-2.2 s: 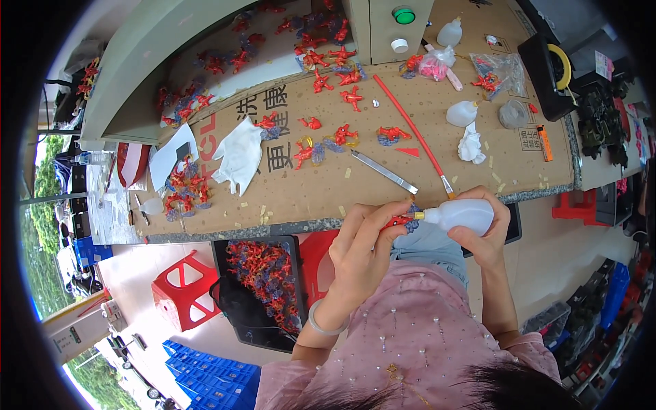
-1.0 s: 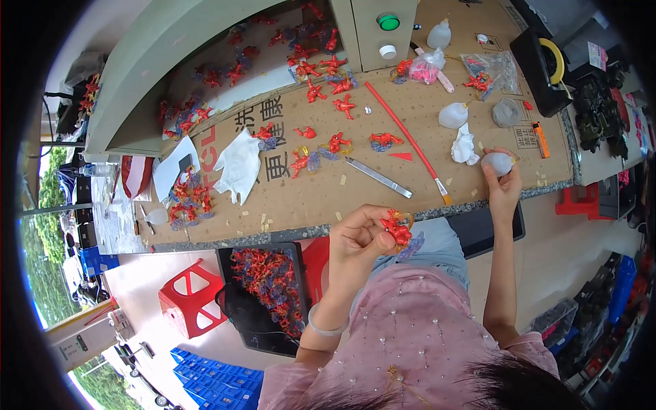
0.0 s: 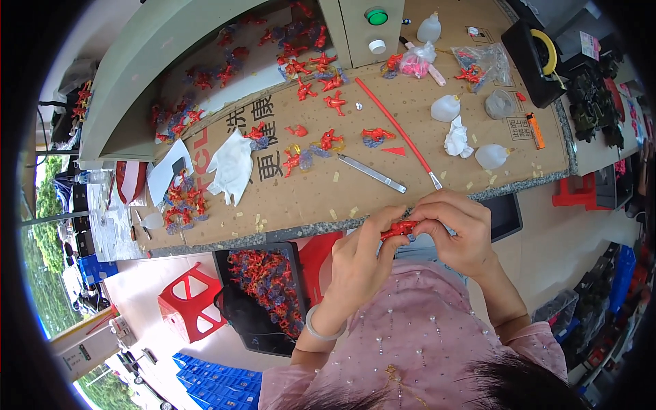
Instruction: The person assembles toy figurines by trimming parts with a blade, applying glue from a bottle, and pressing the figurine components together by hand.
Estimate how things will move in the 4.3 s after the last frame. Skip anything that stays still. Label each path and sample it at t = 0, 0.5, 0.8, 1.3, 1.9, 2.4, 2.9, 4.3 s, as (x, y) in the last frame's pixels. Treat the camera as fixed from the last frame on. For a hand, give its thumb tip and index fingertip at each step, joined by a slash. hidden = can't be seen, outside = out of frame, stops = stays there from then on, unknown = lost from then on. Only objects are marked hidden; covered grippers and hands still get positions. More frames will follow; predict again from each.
red toy figurine with blue base: (403, 230) (400, 231) (400, 231) (397, 233) (396, 228) (396, 226) (393, 226) (390, 228)
right hand: (421, 223)/(420, 213) (415, 227)/(416, 218) (417, 226)/(415, 217) (424, 221)/(413, 217) (422, 219)/(414, 214) (413, 219)/(409, 213) stops

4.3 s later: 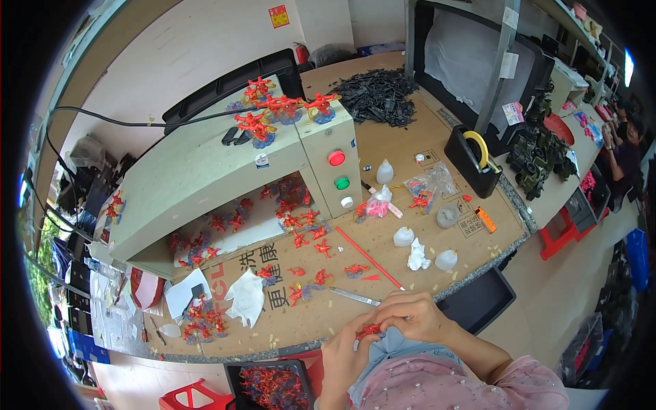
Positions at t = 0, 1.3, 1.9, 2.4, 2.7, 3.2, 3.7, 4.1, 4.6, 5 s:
red toy figurine with blue base: (371, 330) (372, 330) (371, 332) (372, 330) (371, 331) (371, 328) (372, 318) (374, 314) (376, 317) (381, 316)
right hand: (385, 324)/(381, 319) (387, 322)/(384, 318) (389, 322)/(382, 320) (388, 322)/(382, 319) (388, 323)/(382, 320) (385, 321)/(381, 317) (381, 334)/(379, 300) (387, 319)/(385, 291) (389, 321)/(388, 288) (398, 310)/(398, 279)

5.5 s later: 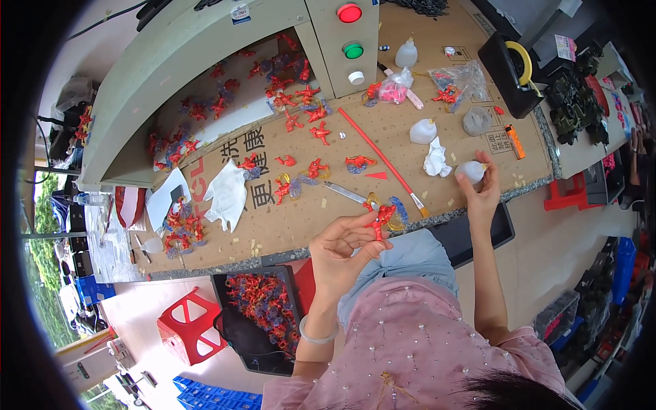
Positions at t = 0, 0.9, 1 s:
translucent white glue bottle: (470, 172) (439, 230) (438, 230)
right hand: (464, 174)/(486, 155) (436, 241)/(433, 223) (433, 241)/(431, 218)

